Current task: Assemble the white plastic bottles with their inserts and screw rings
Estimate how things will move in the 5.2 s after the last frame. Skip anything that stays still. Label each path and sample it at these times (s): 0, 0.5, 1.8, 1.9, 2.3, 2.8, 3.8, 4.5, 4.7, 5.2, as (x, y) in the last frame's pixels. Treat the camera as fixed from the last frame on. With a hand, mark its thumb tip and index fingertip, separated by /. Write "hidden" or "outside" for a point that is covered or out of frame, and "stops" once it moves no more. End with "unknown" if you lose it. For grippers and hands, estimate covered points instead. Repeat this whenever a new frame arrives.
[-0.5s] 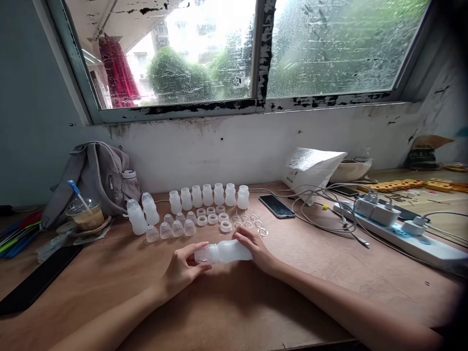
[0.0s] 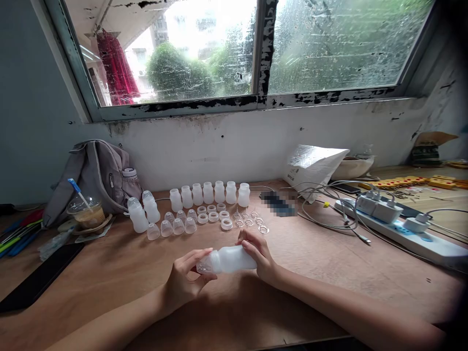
white plastic bottle with teat: (233, 258) (233, 235) (165, 204) stops
clear dome cap: (207, 262) (208, 233) hidden hidden (161, 191) stops
white screw ring: (227, 224) (227, 224) (227, 224) (227, 224) (227, 224) (229, 229) (219, 250) (222, 249) (222, 247) (226, 242)
clear silicone teat insert: hidden hidden hidden hidden (240, 222) (241, 224) (221, 244) (222, 251) stops
left hand: (214, 277)/(214, 253) (208, 232)/(208, 224) (163, 190)/(163, 186) (163, 190)/(163, 186) (192, 202)/(195, 198) (231, 234)/(229, 231) (225, 261)/(222, 240) (219, 238)/(220, 243) (219, 238)/(219, 236) (219, 253)/(225, 241)
right hand: (244, 242)/(245, 251) (241, 222)/(239, 231) (240, 221)/(235, 222) (240, 221)/(235, 222) (244, 215)/(244, 216) (242, 224)/(242, 220) (228, 241)/(223, 239) (228, 251)/(221, 242) (227, 245)/(226, 244) (232, 242)/(231, 239)

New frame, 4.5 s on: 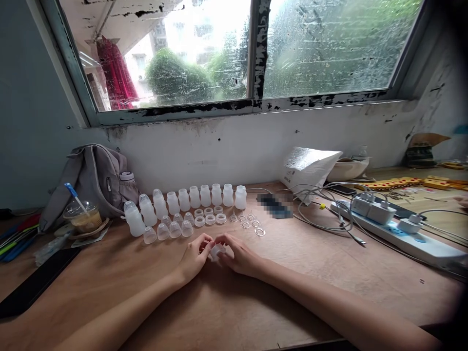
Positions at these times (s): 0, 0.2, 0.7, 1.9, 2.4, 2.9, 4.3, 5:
white plastic bottle: (173, 202) (173, 202) (173, 202) (174, 203) (196, 231) (203, 247) (202, 251) (206, 259)
white screw ring: (217, 252) (218, 250) (221, 245) (229, 235) (223, 231) (215, 241) (214, 248) (218, 258)
clear silicone teat insert: (217, 253) (217, 253) (220, 252) (230, 240) (227, 234) (222, 240) (222, 247) (225, 257)
left hand: (214, 241)/(216, 246) (214, 241)/(214, 239) (214, 256)/(221, 244) (175, 199)/(175, 198) (197, 237)/(203, 234) (207, 253)/(204, 238) (210, 259)/(208, 242) (215, 272)/(214, 249)
right hand: (223, 254)/(216, 244) (223, 248)/(221, 246) (227, 245)/(227, 241) (229, 238)/(223, 230) (229, 230)/(222, 222) (223, 242)/(218, 233) (221, 245)/(229, 253) (218, 271)/(215, 252)

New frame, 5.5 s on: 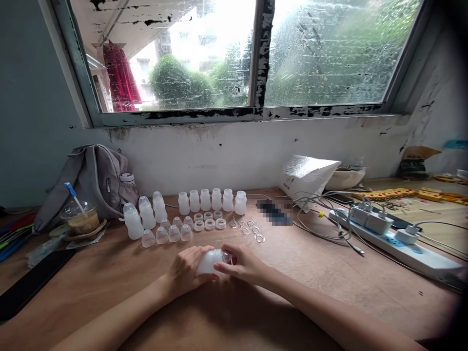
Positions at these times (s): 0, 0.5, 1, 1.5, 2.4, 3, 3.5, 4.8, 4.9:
white plastic bottle: (209, 261) (220, 250) (228, 241) (229, 238) (227, 248) (231, 253) (227, 235) (171, 205) (171, 205)
white screw ring: (223, 257) (218, 234) (217, 227) (213, 233) (209, 245) (213, 254) (212, 223) hidden hidden
clear silicone teat insert: (227, 257) (217, 229) (210, 222) (207, 231) (201, 245) (203, 255) (205, 218) hidden hidden
clear dome cap: (186, 233) (186, 233) (188, 237) (191, 230) (199, 246) (204, 255) (206, 218) hidden hidden
left hand: (216, 277)/(214, 250) (211, 263)/(217, 243) (188, 239)/(188, 232) (191, 236)/(190, 225) (202, 253)/(203, 240) (207, 265)/(207, 249) (211, 213)/(209, 207) (174, 192)/(172, 189) (174, 192)/(172, 189)
right hand: (216, 265)/(223, 262) (218, 255)/(217, 243) (225, 240)/(227, 233) (229, 237)/(228, 233) (229, 238)/(228, 243) (239, 237)/(232, 246) (240, 227)/(229, 230) (227, 239)/(224, 244) (227, 239)/(224, 244)

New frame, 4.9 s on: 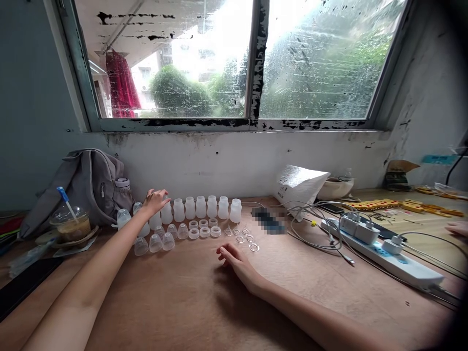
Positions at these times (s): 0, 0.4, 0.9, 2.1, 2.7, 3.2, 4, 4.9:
white screw ring: (193, 233) (193, 233) (193, 233) (195, 234) (212, 253) (213, 257) (214, 254) (221, 255)
clear silicone teat insert: (239, 238) (239, 238) (239, 238) (238, 236) (219, 251) (215, 255) (213, 257) (221, 258)
left hand: (170, 199)/(168, 196) (169, 198)/(168, 196) (170, 200)/(170, 196) (198, 240)/(198, 240) (221, 260)/(217, 248) (220, 261)/(217, 249) (211, 244)/(213, 244) (214, 267)/(220, 258)
right hand: (221, 248)/(219, 253) (221, 247)/(218, 253) (220, 249)/(217, 255) (241, 240)/(243, 241) (224, 250)/(219, 245) (223, 251)/(219, 247) (219, 255)/(220, 253) (226, 254)/(223, 249)

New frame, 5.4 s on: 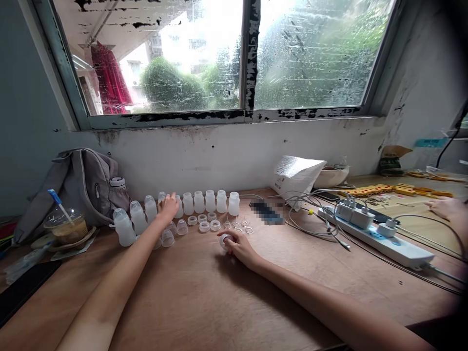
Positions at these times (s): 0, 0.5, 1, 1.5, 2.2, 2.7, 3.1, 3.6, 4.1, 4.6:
white plastic bottle: (178, 207) (186, 212) (204, 254) (204, 249) (205, 251) (205, 253) (205, 254) (205, 254) (204, 254) (206, 260)
white screw ring: (226, 241) (228, 235) (222, 235) (212, 245) (214, 249) (215, 251) (214, 253) (214, 253) (216, 253) (219, 257)
clear silicone teat insert: (226, 245) (229, 238) (224, 237) (216, 244) (218, 249) (219, 251) (219, 253) (219, 253) (222, 254) (223, 256)
left hand: (179, 201)/(177, 196) (189, 218)/(191, 215) (210, 260)/(210, 241) (209, 258)/(205, 239) (211, 260)/(203, 241) (212, 264)/(205, 242) (212, 264)/(205, 242) (212, 267)/(207, 241) (212, 270)/(206, 247) (216, 272)/(207, 250)
right hand: (226, 240)/(217, 236) (227, 236)/(223, 231) (226, 233)/(221, 228) (218, 244)/(214, 238) (218, 244)/(219, 246) (218, 241)/(222, 254) (217, 248)/(220, 251) (218, 245)/(226, 257) (215, 265)/(215, 248) (215, 259)/(222, 260)

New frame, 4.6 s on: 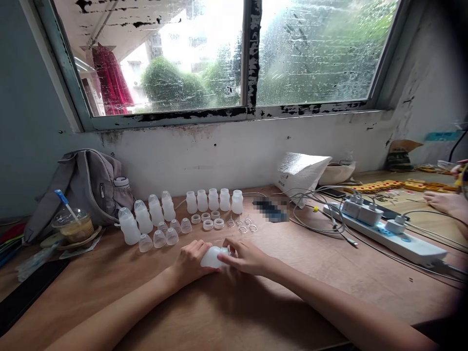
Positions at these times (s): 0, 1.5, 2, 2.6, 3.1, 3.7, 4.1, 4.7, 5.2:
white plastic bottle: (211, 257) (214, 252) (219, 246) (224, 234) (230, 234) (234, 241) (236, 247) (195, 202) (180, 205)
white screw ring: (224, 254) (229, 247) (218, 231) (210, 229) (212, 233) (213, 239) (216, 245) (187, 190) hidden
clear silicone teat insert: (228, 253) (232, 246) (218, 224) (203, 227) (205, 232) (203, 237) (206, 246) hidden hidden
clear dome cap: (172, 237) (172, 237) (172, 237) (179, 231) (198, 232) (202, 237) (206, 246) (183, 185) hidden
left hand: (221, 270)/(212, 248) (220, 262)/(213, 244) (215, 262)/(217, 248) (181, 236)/(184, 228) (203, 238)/(201, 227) (209, 245)/(207, 234) (215, 256)/(211, 243) (191, 187)/(187, 181) (182, 191)/(181, 189)
right hand: (219, 257)/(227, 258) (221, 248)/(231, 252) (218, 257)/(216, 241) (228, 232)/(228, 229) (234, 229)/(233, 230) (237, 242)/(236, 234) (242, 245)/(239, 239) (228, 236)/(227, 225) (228, 240)/(224, 232)

